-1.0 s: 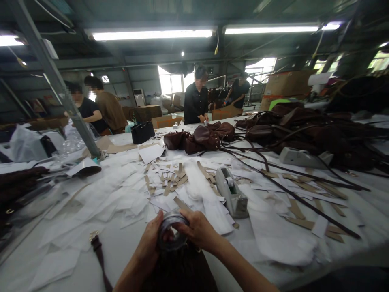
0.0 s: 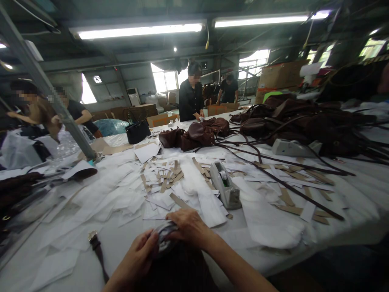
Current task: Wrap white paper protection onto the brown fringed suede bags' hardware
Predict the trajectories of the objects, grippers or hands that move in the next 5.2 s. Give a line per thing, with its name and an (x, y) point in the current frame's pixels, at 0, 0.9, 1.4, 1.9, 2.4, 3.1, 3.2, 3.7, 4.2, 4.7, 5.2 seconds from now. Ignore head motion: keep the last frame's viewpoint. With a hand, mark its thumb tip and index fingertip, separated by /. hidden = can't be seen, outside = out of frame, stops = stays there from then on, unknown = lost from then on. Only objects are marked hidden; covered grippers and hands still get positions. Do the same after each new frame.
coiled strap in translucent wrap: (165, 237) (154, 243) (150, 239) (145, 236) (148, 233) (157, 253) (157, 252) (154, 252) (152, 265) (158, 267) (158, 267)
tan and white paper strip: (181, 203) (181, 203) (177, 200) (174, 198) (154, 239) (143, 239) (139, 243) (134, 255) (140, 258) (154, 258) (153, 266)
left hand: (156, 231)/(155, 242) (150, 238)/(157, 247) (138, 237)/(142, 249) (134, 234)/(135, 247) (135, 232)/(138, 247) (140, 261)/(144, 246) (139, 260)/(144, 241) (140, 256)/(145, 270) (148, 265)/(152, 280) (157, 279)/outside (156, 277)/outside
right hand: (168, 235)/(170, 218) (142, 260)/(155, 239) (164, 207)/(164, 203) (181, 204)/(180, 202) (161, 238)/(164, 250) (148, 263)/(148, 266) (148, 266)/(146, 269) (154, 289)/(157, 268) (162, 260)/(158, 265) (165, 263)/(169, 267) (168, 255)/(154, 245)

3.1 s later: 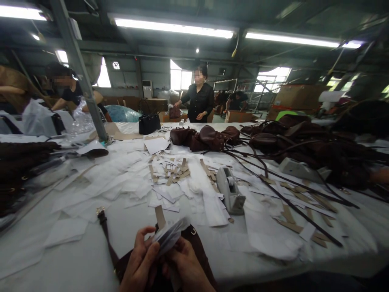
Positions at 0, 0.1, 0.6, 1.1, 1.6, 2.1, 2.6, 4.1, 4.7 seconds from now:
coiled strap in translucent wrap: (169, 236) (169, 235) (167, 234) (167, 244) (172, 247) (172, 247) (172, 248) (166, 242) (169, 232)
tan and white paper strip: (162, 221) (159, 222) (155, 232) (162, 234) (172, 238) (172, 244) (170, 245) (162, 230) (162, 228)
left hand: (155, 239)/(156, 228) (155, 237)/(156, 224) (156, 235)/(157, 248) (166, 243)/(165, 257) (171, 257)/(163, 270) (170, 255)/(165, 268) (168, 255)/(165, 267) unknown
right hand: (162, 242)/(159, 245) (162, 244)/(158, 247) (170, 263)/(169, 248) (178, 242)/(173, 246) (178, 245)/(181, 250) (182, 239)/(169, 228) (179, 242)/(179, 247) (174, 229)/(169, 219) (206, 202)/(204, 194)

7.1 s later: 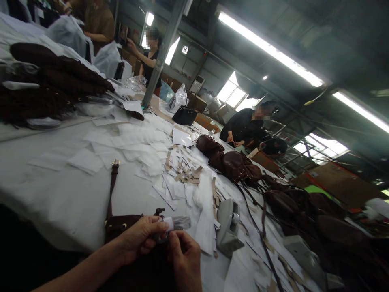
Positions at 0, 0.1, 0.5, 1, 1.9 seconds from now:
left hand: (170, 224)/(165, 230) (170, 224)/(165, 230) (170, 222)/(165, 230) (169, 215)/(163, 224) (171, 225)/(166, 228)
right hand: (172, 232)/(166, 241) (171, 230)/(165, 241) (169, 225)/(164, 241) (166, 231)/(162, 233) (174, 231)/(173, 227)

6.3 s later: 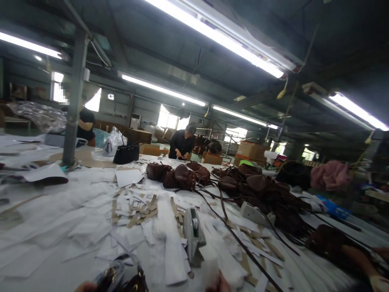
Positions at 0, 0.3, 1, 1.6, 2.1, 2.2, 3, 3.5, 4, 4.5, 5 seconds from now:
white tissue paper piece: (210, 268) (162, 277) outside outside outside outside outside outside outside outside outside
right hand: (210, 262)/(209, 269) (147, 281)/(144, 286) (129, 282)/outside outside outside (119, 290)/outside (127, 283)/(123, 290) (129, 285)/(126, 291) (131, 284)/outside (128, 288)/outside outside

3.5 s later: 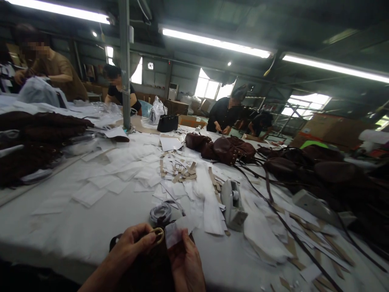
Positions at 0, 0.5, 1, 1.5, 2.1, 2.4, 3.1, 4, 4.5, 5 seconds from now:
left hand: (157, 233)/(151, 244) (165, 240)/(160, 236) (165, 239)/(161, 241) (165, 237)/(157, 242) (166, 240)/(162, 244) (159, 231)/(151, 240) (163, 235)/(155, 238) (161, 235)/(158, 244) (153, 238)/(161, 219) (154, 240)/(164, 219)
right hand: (184, 228)/(181, 230) (185, 228)/(177, 230) (183, 230)/(174, 236) (176, 232)/(169, 237) (177, 234)/(169, 236) (173, 235)/(168, 237) (174, 235)/(170, 239) (181, 232)/(174, 235) (182, 225)/(174, 230) (179, 227)/(171, 233)

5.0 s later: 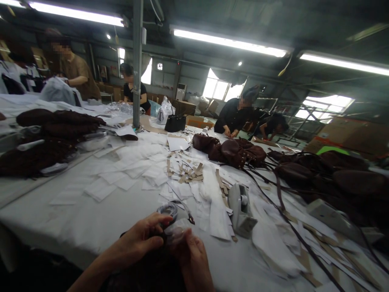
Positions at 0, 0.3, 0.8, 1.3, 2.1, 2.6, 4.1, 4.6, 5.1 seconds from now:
white tissue paper piece: (177, 233) (176, 230) (176, 215) (178, 213) (170, 209) (171, 212) (155, 211) (142, 211) (143, 205)
left hand: (161, 240)/(172, 219) (163, 235)/(172, 226) (165, 218)/(163, 220) (165, 228)/(170, 222) (164, 218)/(163, 216) (157, 217)/(155, 204) (145, 224)/(154, 222) (138, 213)/(140, 213) (131, 218)/(139, 210)
right hand: (187, 229)/(178, 234) (185, 227)/(176, 233) (174, 227)/(174, 226) (175, 225)/(172, 227) (167, 226)/(167, 220) (157, 227)/(154, 226) (155, 218)/(153, 220) (146, 221)/(147, 218) (145, 217)/(144, 215)

